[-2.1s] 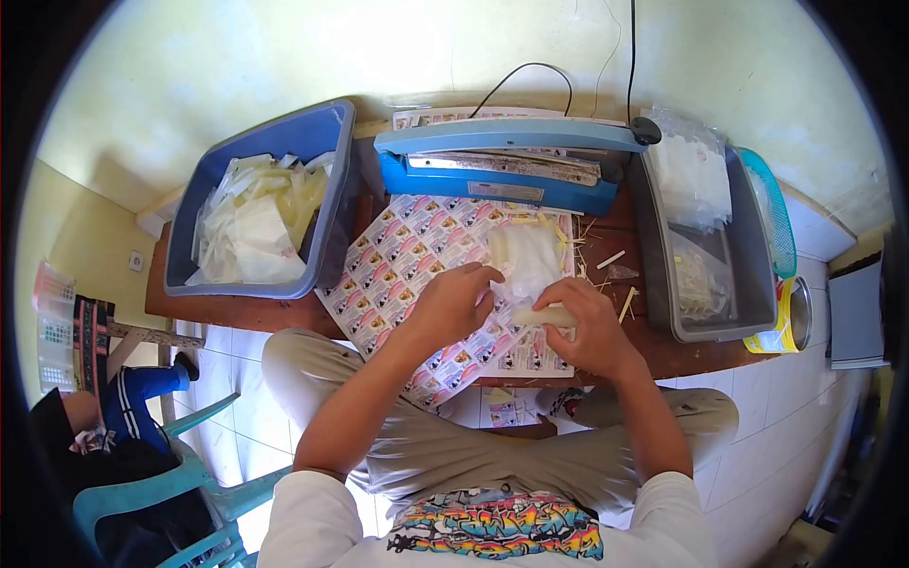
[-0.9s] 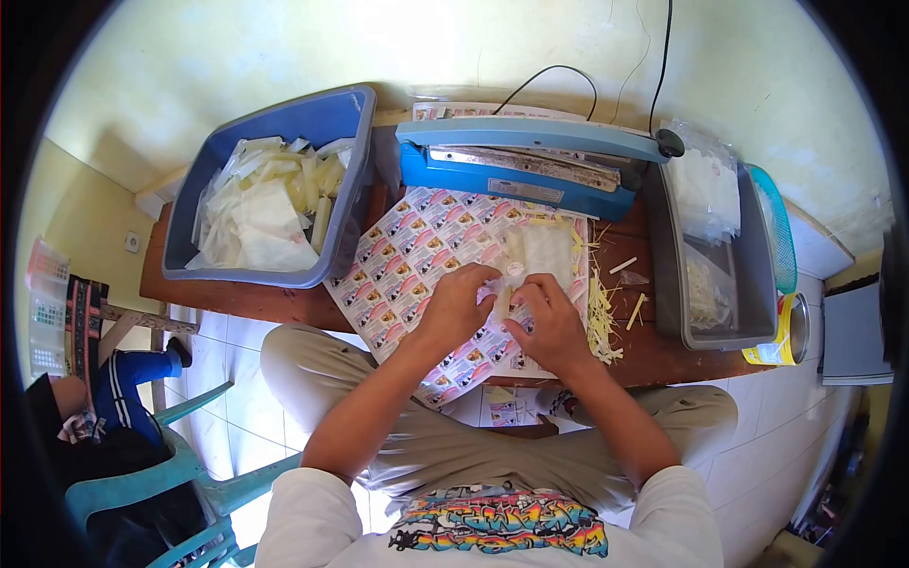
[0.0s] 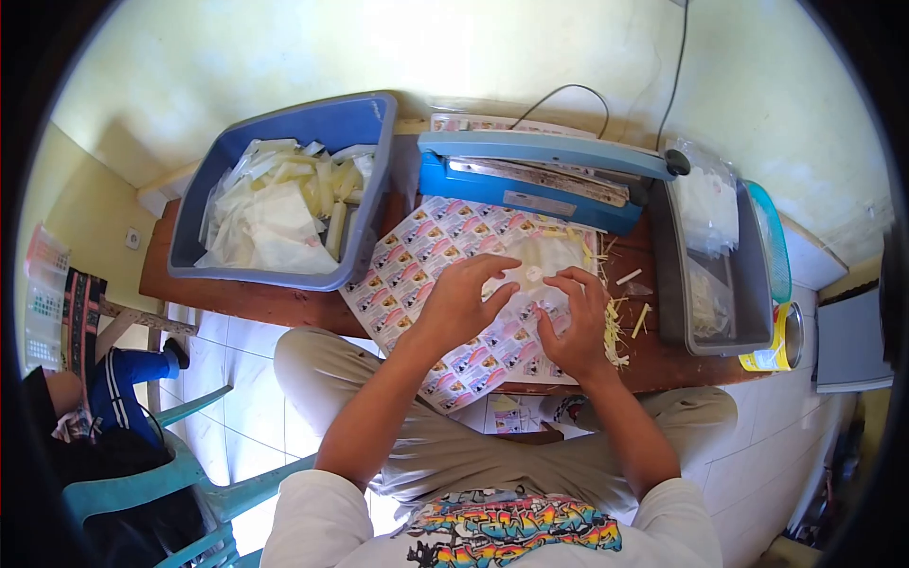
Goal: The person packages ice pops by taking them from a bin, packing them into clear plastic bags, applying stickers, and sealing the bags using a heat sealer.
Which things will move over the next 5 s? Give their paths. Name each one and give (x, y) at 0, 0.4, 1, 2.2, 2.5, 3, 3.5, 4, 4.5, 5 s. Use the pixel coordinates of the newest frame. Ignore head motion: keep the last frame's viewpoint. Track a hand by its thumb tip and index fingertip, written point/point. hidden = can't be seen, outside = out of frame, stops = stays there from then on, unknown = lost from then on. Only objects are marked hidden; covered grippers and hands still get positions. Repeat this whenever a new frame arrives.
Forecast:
pale ice pop: hidden hidden hidden (315, 207) (301, 194) (344, 194) (535, 274) (560, 318) (534, 314) (520, 307)
left hand: (515, 295)/(518, 266) (384, 214)/(385, 191) (294, 217)/(303, 201) (295, 230)/(305, 210) (293, 205)/(292, 194) (307, 192)/(318, 179) (501, 305)/(502, 241) (515, 300)/(523, 282) (516, 304)/(523, 286) (506, 306)/(515, 286)
right hand: (540, 316)/(548, 281) (456, 261)/(451, 234) (342, 202)/(334, 193) (325, 224)/(319, 200) (304, 205)/(301, 180) (333, 205)/(326, 173) (532, 286)/(536, 261) (566, 327)/(562, 310) (525, 319)/(533, 299) (515, 334)/(522, 302)

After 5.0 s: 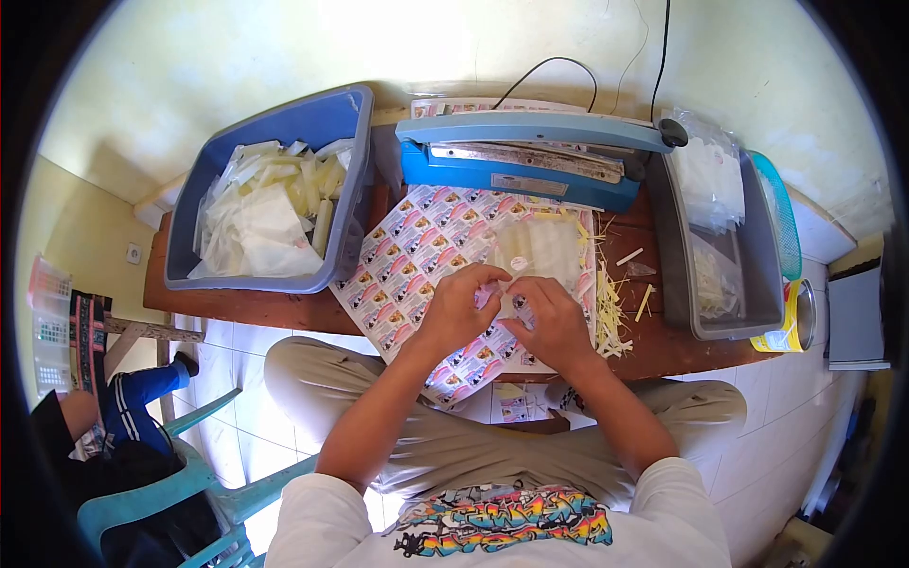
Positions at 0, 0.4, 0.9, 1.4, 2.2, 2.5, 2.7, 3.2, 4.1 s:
clear plastic bag of ice pops: (538, 254) (532, 255) (529, 256) (486, 266) stops
pale ice pop: (321, 226) (321, 226) (321, 226) (321, 226) (321, 226) (321, 226) (322, 220) (320, 218) (318, 167)
left hand: (498, 295)/(506, 274) (501, 310)/(507, 289) (514, 308)/(510, 291) (484, 258)/(489, 254) (280, 197)/(287, 177) (289, 217)/(301, 208) (298, 222)/(304, 218) (310, 232)/(314, 233) (323, 175)/(314, 157)
right hand: (510, 323)/(514, 290) (519, 306)/(532, 269) (538, 302)/(547, 251) (541, 290)/(542, 243) (314, 167)/(301, 162) (337, 203)/(321, 199) (345, 210)/(328, 204) (330, 208)/(325, 204) (321, 175)/(341, 152)

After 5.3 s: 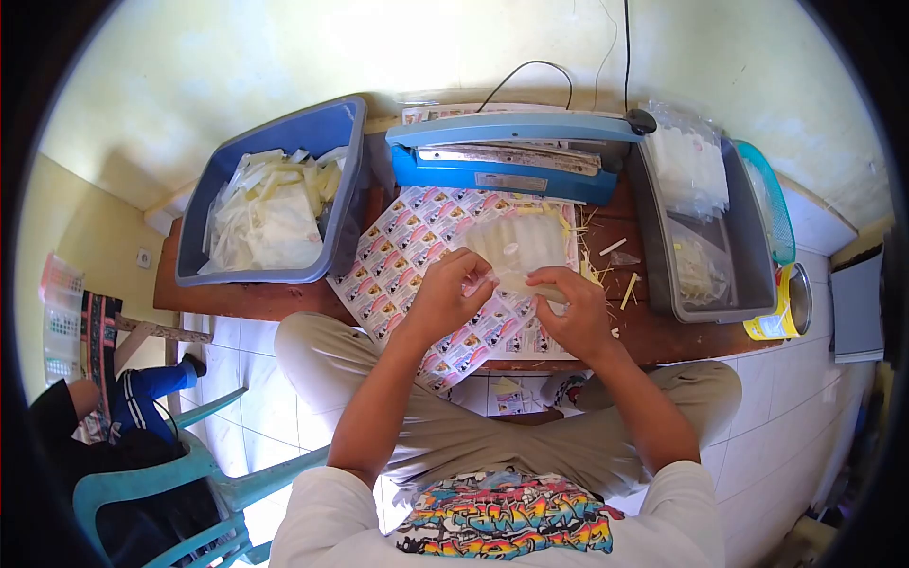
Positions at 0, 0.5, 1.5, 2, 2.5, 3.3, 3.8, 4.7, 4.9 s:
clear plastic bag of ice pops: (517, 250) (509, 250) (506, 254) (514, 252) (516, 253) (518, 250) (523, 200) (529, 187) (528, 185)
pale ice pop: (537, 290) (491, 292) hidden hidden hidden hidden hidden hidden hidden
left hand: (491, 283)/(485, 274) (479, 294)/(476, 285) (478, 303)/(475, 275) (472, 297)/(477, 273) (471, 335)/(492, 293) (457, 246)/(451, 240) (459, 170)/(462, 161) (467, 137)/(454, 127) (463, 133)/(450, 124)
right hand: (539, 298)/(536, 282) (493, 318)/(496, 293) (541, 293)/(542, 257) (566, 295)/(560, 265) (585, 306)/(579, 275) (586, 244)/(594, 243) (589, 171)/(597, 170) (597, 160)/(606, 151) (595, 157)/(605, 158)

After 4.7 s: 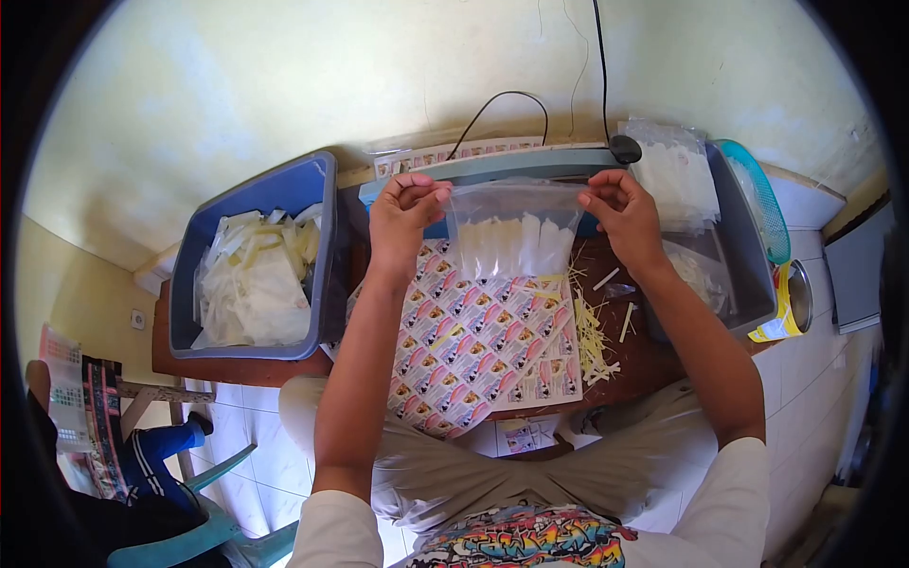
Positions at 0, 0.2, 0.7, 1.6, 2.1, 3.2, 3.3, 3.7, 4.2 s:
left hand: (443, 191)/(427, 181) (437, 187)/(423, 178) (431, 192)/(423, 189) (476, 243)/(472, 206) (463, 237)/(458, 204) (478, 242)/(461, 203) (476, 240)/(462, 202) (484, 237)/(458, 193) (491, 247)/(466, 205)
right hand: (581, 197)/(590, 186) (580, 194)/(589, 193) (572, 189)/(582, 194) (536, 239)/(544, 200) (543, 235)/(562, 192) (605, 139)/(612, 112) (605, 134)/(611, 105) (605, 132)/(613, 104) (606, 142)/(614, 116)

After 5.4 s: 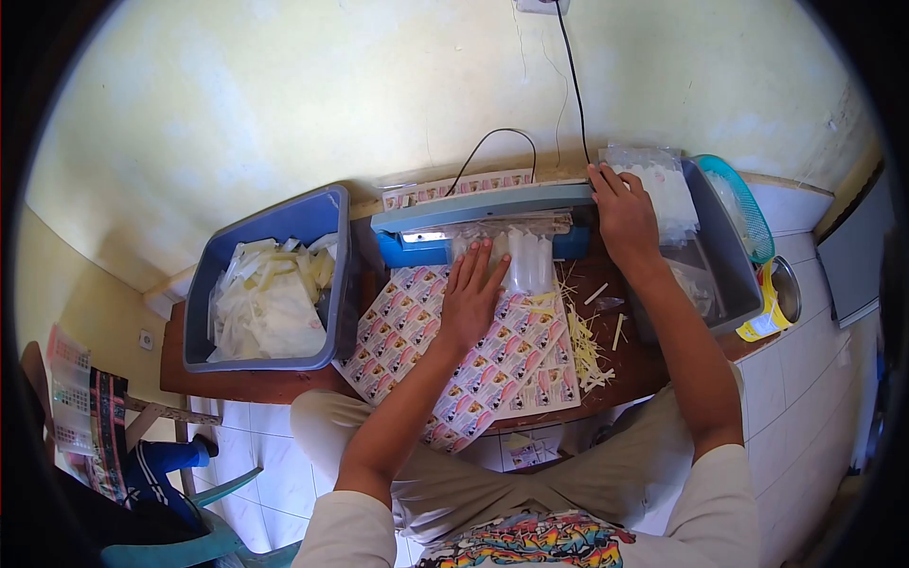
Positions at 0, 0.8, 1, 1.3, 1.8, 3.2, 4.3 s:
right hand: (597, 196)/(594, 167) (597, 228)/(594, 183) (595, 233)/(595, 184) (593, 237)/(597, 187) (592, 244)/(598, 189) (593, 242)/(599, 190) (558, 253)/(562, 226)

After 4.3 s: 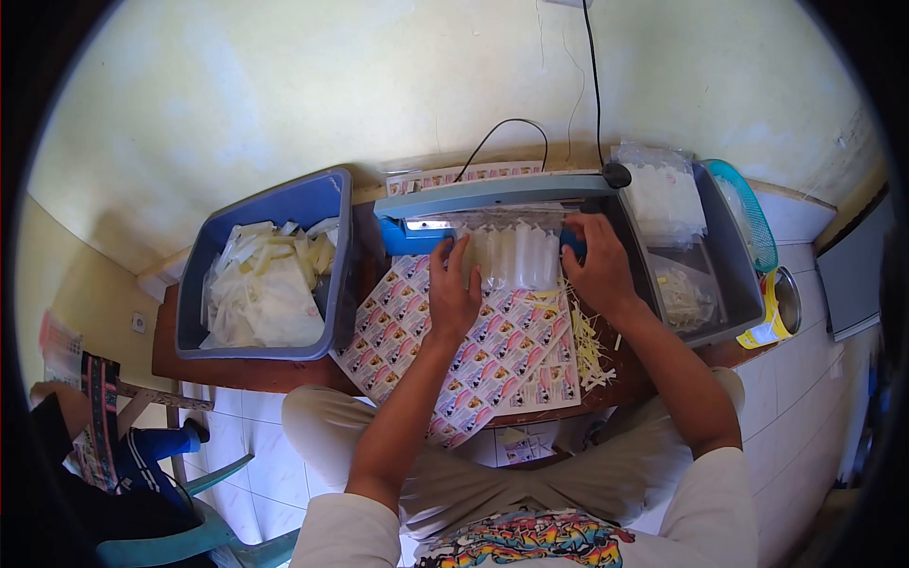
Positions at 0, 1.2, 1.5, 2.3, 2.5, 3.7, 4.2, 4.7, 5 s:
clear plastic bag of ice pops: (510, 251) (510, 294) (508, 310) (502, 315) (501, 314) (500, 339) stops
left hand: (476, 268)/(467, 235) (475, 298)/(460, 267) (471, 312)/(453, 283) (455, 282)/(450, 268) (454, 280)/(452, 272) (458, 361)/(469, 347) (467, 337)/(466, 324) (475, 347)/(459, 331) (484, 334)/(479, 310)
right hand: (567, 249)/(574, 223) (542, 303)/(549, 265) (540, 320)/(548, 282) (543, 278)/(550, 274) (545, 276)/(550, 272) (545, 347)/(547, 344) (541, 351)/(548, 344) (547, 311)/(537, 304) (531, 327)/(535, 311)

